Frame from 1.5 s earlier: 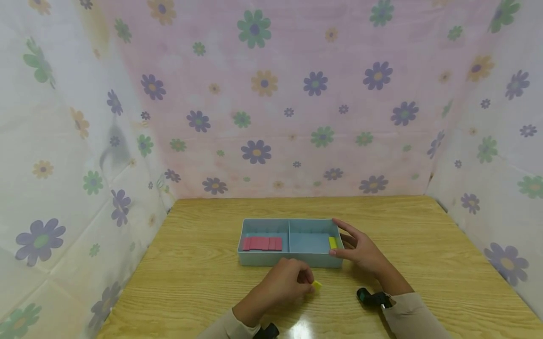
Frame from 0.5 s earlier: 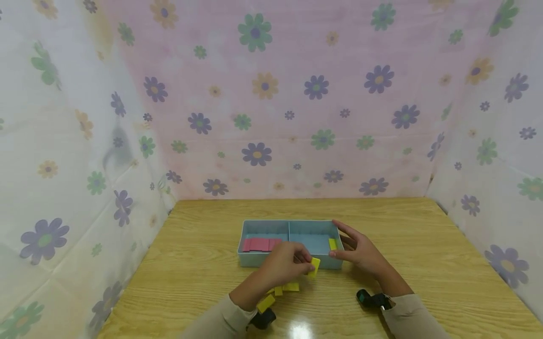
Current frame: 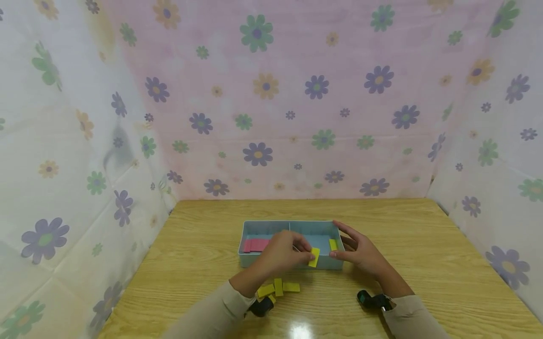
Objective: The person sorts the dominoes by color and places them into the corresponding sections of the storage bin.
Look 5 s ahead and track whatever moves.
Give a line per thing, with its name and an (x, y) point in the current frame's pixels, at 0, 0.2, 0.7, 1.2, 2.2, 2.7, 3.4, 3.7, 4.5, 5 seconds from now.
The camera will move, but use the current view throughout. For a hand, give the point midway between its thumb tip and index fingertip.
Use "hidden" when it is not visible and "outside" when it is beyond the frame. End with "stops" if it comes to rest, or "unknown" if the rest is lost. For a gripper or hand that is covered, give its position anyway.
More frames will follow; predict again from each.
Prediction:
yellow domino: (314, 257) (314, 252) (315, 244) (319, 238) (325, 236) (326, 236) (327, 237) (328, 238) (327, 240) (325, 247)
left hand: (318, 258) (319, 253) (321, 244) (324, 238) (330, 236) stops

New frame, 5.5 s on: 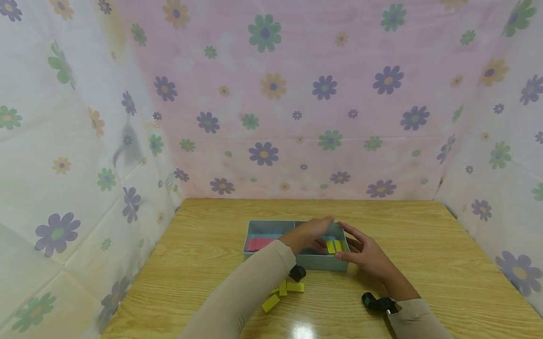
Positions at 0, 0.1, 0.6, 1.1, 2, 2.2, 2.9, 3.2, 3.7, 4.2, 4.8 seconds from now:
left hand: (336, 222) (337, 222) (340, 223) (340, 225) (320, 225) (312, 234) (297, 277) (290, 283) (277, 292) (281, 293) (286, 290)

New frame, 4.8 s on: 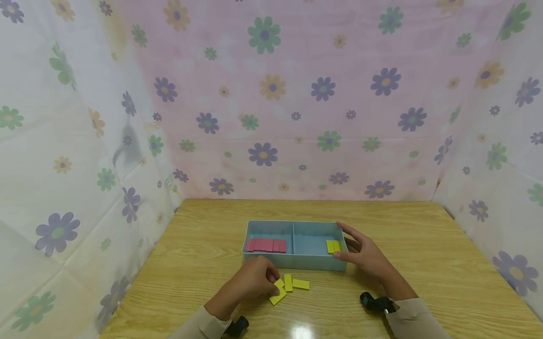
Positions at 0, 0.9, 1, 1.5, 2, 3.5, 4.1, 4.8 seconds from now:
yellow domino: (277, 284) (278, 280) (279, 278) (284, 268) (289, 261) (311, 237) (318, 235) (323, 236)
left hand: (285, 290) (284, 284) (286, 282) (289, 274) (294, 266) (317, 238) (324, 235) (329, 235)

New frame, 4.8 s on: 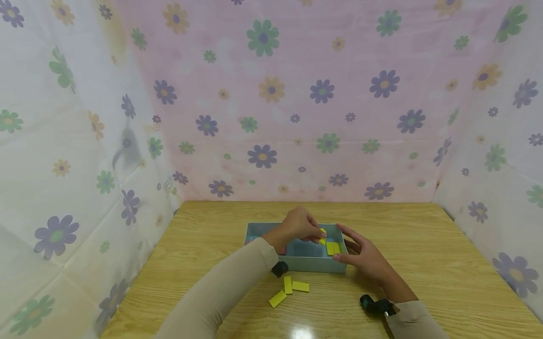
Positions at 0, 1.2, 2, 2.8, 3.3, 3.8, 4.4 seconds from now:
yellow domino: (322, 238) (322, 241) (322, 251) stops
left hand: (329, 237) (329, 240) (328, 239) (331, 228) stops

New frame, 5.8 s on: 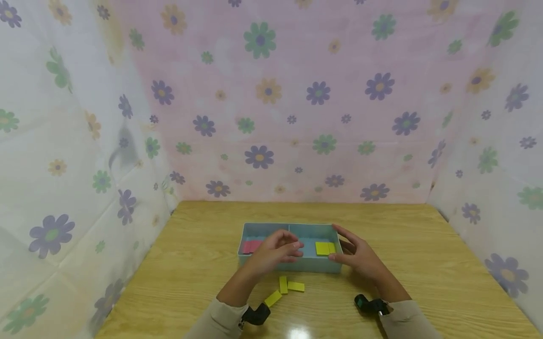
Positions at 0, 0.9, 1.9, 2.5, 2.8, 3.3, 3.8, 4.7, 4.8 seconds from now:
yellow domino: (283, 284) (283, 284) (282, 285) (281, 290) (279, 287) (278, 287) (278, 286) (284, 272) (284, 271)
left hand: (304, 244) (301, 270) (287, 284) (284, 292) (284, 293) (285, 293) (284, 291) (291, 273) (291, 270)

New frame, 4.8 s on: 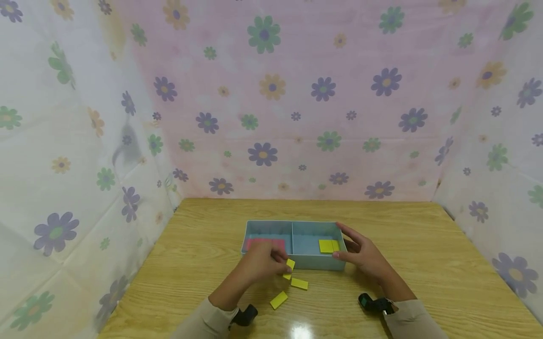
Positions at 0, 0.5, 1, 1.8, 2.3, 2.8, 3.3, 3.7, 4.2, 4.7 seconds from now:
yellow domino: (288, 269) (292, 257) (298, 246) (310, 238) (313, 235) (315, 239) (315, 240) (316, 241) (313, 249) (313, 248)
left hand: (295, 269) (298, 256) (304, 246) (316, 237) (319, 234) (321, 237) (322, 237) (323, 237) (321, 234) (328, 230)

